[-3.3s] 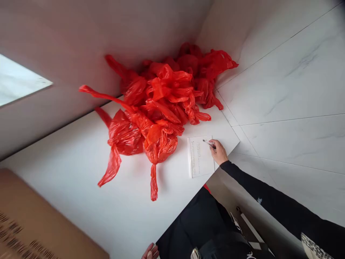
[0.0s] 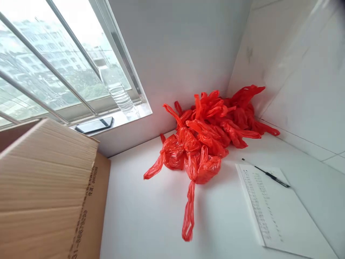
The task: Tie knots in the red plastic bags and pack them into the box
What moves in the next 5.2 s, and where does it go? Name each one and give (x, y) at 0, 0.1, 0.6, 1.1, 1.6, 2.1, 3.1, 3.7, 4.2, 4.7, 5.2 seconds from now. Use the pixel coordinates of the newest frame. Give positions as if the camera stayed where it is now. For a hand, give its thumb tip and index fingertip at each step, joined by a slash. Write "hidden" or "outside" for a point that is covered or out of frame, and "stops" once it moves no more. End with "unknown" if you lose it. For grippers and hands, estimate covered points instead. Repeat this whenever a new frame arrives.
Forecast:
knotted red plastic bag: (172, 153) (172, 153) (172, 153) (172, 153) (172, 153) (173, 165) (184, 247) outside outside outside outside

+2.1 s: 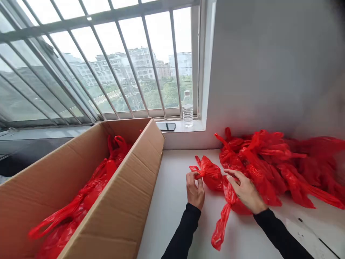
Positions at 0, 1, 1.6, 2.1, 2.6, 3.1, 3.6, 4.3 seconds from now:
knotted red plastic bag: (210, 175) (197, 249) outside outside outside outside outside outside
left hand: (198, 179)/(201, 176) (182, 257)/(182, 237) (177, 248)/(184, 232) outside/(204, 251) outside outside/(209, 258) outside/(205, 256) outside/(206, 248)
right hand: (227, 176)/(223, 171) (200, 247)/(200, 237) (205, 253)/(203, 248) (217, 245)/(208, 242) outside (225, 252)/(218, 245) (223, 250)/(214, 233) (221, 241)/(215, 236)

